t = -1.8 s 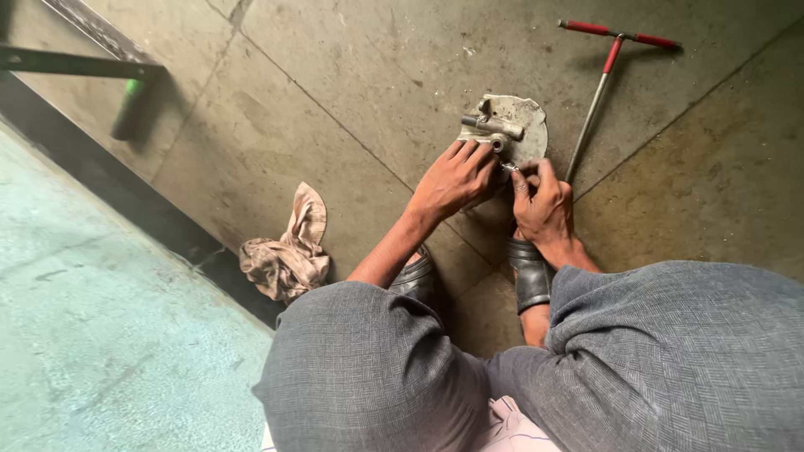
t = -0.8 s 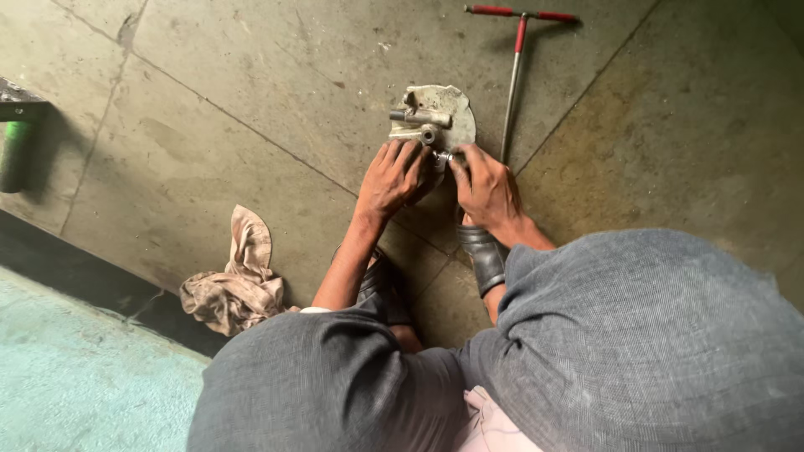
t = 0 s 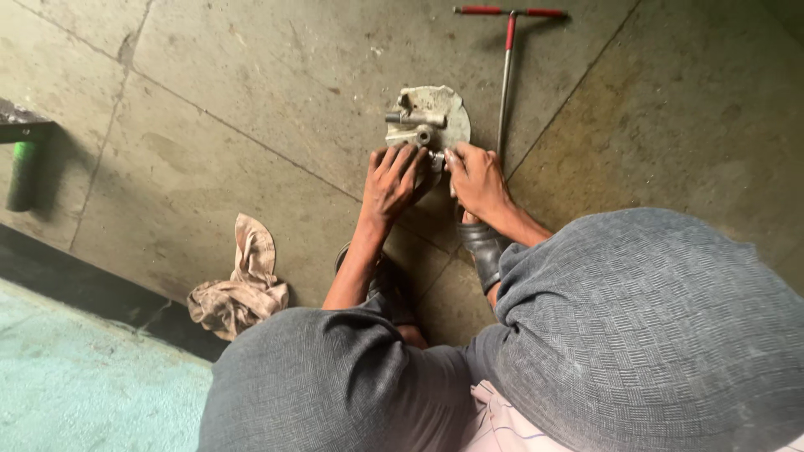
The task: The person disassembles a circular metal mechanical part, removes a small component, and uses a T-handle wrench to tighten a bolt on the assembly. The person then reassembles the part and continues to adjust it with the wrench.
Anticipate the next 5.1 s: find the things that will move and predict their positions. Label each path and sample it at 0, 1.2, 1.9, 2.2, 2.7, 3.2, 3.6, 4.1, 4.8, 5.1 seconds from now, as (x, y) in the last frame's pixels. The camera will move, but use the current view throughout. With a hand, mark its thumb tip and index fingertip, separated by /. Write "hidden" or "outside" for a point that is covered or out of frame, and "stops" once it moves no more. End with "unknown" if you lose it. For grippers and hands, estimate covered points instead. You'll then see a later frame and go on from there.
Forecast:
red T-handle socket wrench: (506, 75) (506, 75) (506, 75) (498, 97) (591, 138) (536, 210) (518, 214) (517, 213) (529, 201) (527, 197)
left hand: (424, 170)/(424, 144) (419, 160)/(422, 145) (440, 177)/(413, 135) (452, 168)/(390, 135) (448, 159)/(386, 126) (452, 166)/(392, 131) (450, 162)/(421, 145) (442, 162)/(412, 150) stops
right hand: (451, 150)/(455, 164) (446, 159)/(451, 153) (523, 65)/(536, 7) (516, 35)/(528, 9) (695, 99)/(677, 121) (629, 213)/(628, 200) (605, 224)/(603, 208) (601, 221)/(598, 207) (609, 221)/(603, 207) (605, 210)/(603, 200)

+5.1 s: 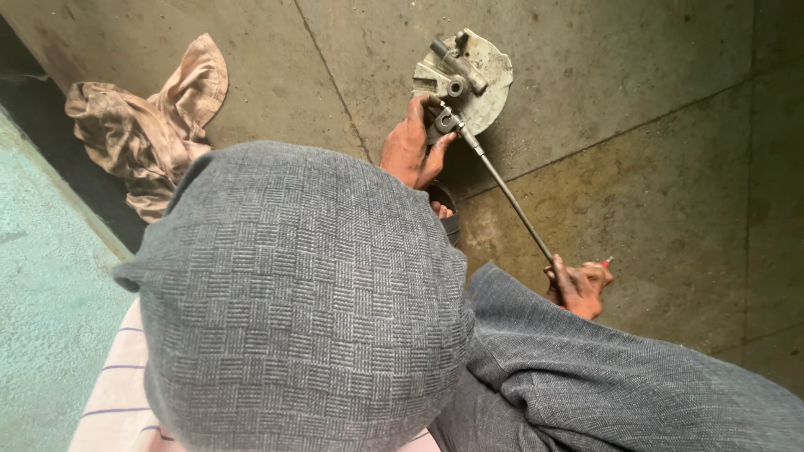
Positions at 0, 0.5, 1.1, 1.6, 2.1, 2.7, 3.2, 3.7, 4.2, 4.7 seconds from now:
round metal brake plate assembly: (464, 84) (463, 86) (465, 90) (466, 78) (468, 97) (468, 95) (465, 97) (467, 104) (473, 98) (473, 100)
red T-handle socket wrench: (519, 211) (520, 207) (521, 212) (525, 205) (538, 218) (520, 227) (539, 223) (552, 216) (557, 222) (537, 225)
left hand: (450, 136)/(432, 99) (448, 141)/(430, 102) (449, 140)/(430, 97) (454, 137)/(440, 105) (453, 149)/(452, 114) (452, 149)/(452, 114) (453, 147)/(450, 113) (450, 154)/(453, 120) stops
right hand: (545, 267)/(552, 257) (561, 257)/(569, 243) (593, 272)/(566, 254) (607, 294)/(613, 265) (569, 265)/(594, 237) (572, 273)/(539, 272) (663, 325)/(685, 277) (675, 272)/(652, 242) (597, 284)/(613, 276) (556, 302)/(573, 267)

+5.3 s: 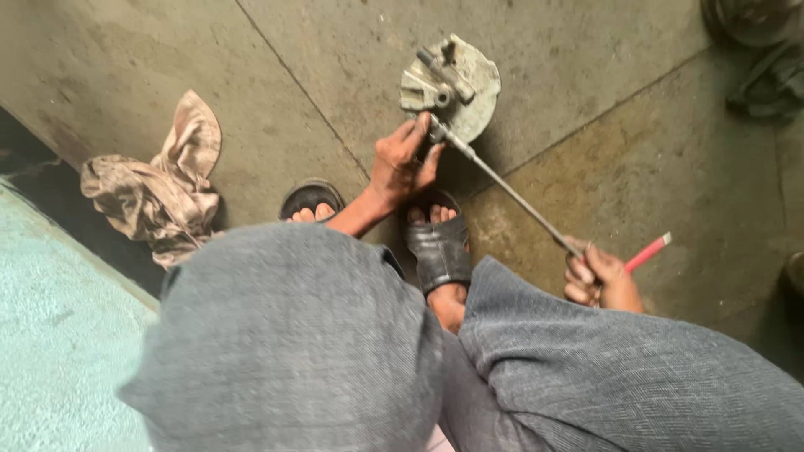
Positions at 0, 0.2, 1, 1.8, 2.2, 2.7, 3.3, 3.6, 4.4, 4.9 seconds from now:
red T-handle socket wrench: (525, 205) (529, 209) (567, 206) (528, 158) stops
left hand: (440, 145)/(431, 112) (445, 148)/(436, 113) (441, 139)/(430, 107) (442, 145)/(431, 109) (441, 146)/(430, 109) (438, 145)/(427, 107) (422, 145)/(425, 106) (413, 136)/(426, 108) (415, 128)/(427, 105) (419, 129)/(427, 107)
right hand: (595, 245)/(564, 241) (584, 277)/(579, 252) (637, 271)/(609, 252) (457, 130)/(462, 119) (458, 138)/(463, 127) (453, 126)/(456, 136) (449, 129)/(458, 127) (448, 134)/(458, 125) (454, 114)/(446, 147) (454, 118)/(454, 134)

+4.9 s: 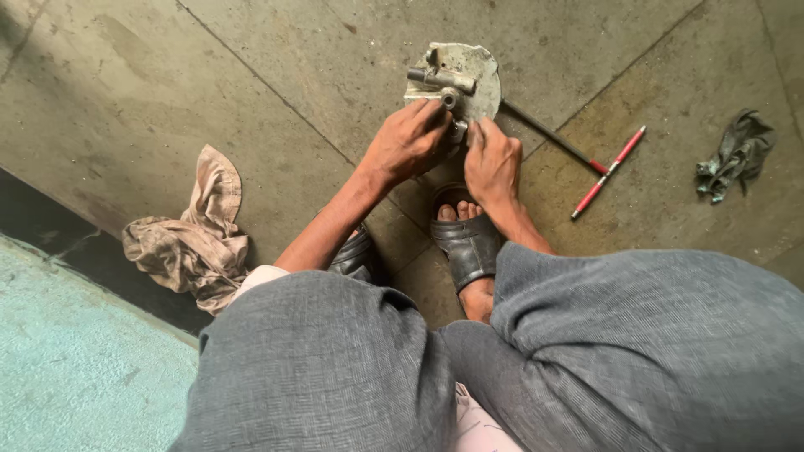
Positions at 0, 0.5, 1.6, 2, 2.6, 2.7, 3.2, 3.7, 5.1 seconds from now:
right hand: (475, 121)/(478, 136) (474, 126)/(479, 122) (473, 120)/(475, 133) (475, 133)/(482, 132) (479, 127)/(484, 143) (474, 135)/(484, 133) (482, 130)/(481, 137) (477, 136)/(475, 151) (474, 146)/(477, 134)

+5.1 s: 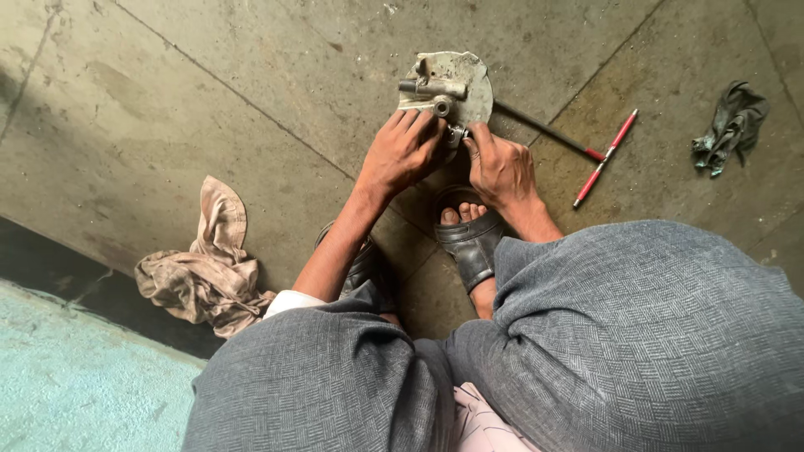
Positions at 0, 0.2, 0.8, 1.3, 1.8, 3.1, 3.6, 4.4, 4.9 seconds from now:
round metal brake plate assembly: (447, 98) (446, 97) (447, 92) (442, 94) (441, 94) (443, 91) (415, 138) (406, 153) (388, 183)
left hand: (438, 147)/(441, 120) (438, 146)/(441, 119) (432, 142)/(440, 115) (444, 156)/(427, 127) (458, 155)/(440, 141) unknown
right hand: (469, 140)/(470, 127) (466, 137)/(470, 129) (469, 120)/(470, 146) (455, 141)/(466, 125) (462, 143)/(490, 91) (458, 131)/(473, 91) (449, 147)/(443, 117) (442, 158)/(421, 117) (517, 114)/(514, 94)

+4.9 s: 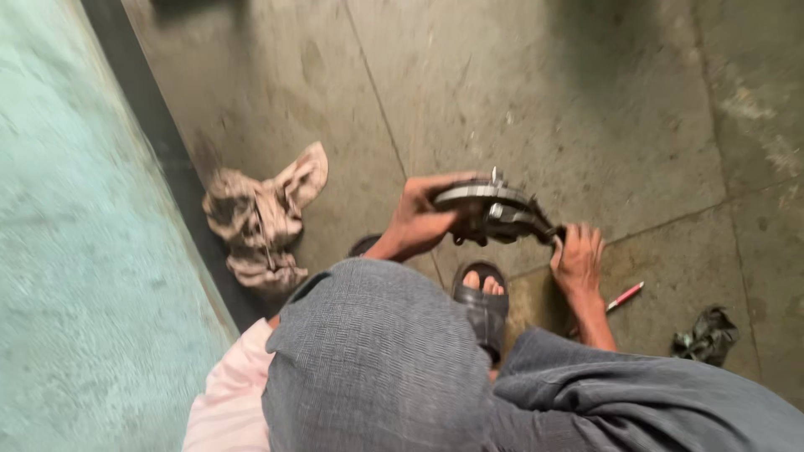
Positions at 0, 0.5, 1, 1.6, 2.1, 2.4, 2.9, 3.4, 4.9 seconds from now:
round metal brake plate assembly: (484, 210) (482, 231) (481, 221) (495, 229) (470, 217) (477, 228) (480, 222) (471, 178) (486, 172)
left hand: (471, 209)/(484, 182) (476, 224)/(488, 201) (486, 245)/(496, 191) (491, 258)/(497, 187) (467, 234)/(476, 197) (467, 264)/(489, 207) (476, 255)/(487, 197) (466, 199)/(480, 172) (477, 183)/(503, 166)
right hand: (552, 243)/(560, 229) (510, 244)/(518, 194) (505, 246)/(522, 202) (516, 243)/(540, 202) (486, 241)/(500, 197) (491, 262)/(506, 216) (494, 237)/(510, 199) (549, 255)/(566, 227) (593, 293)/(594, 289)

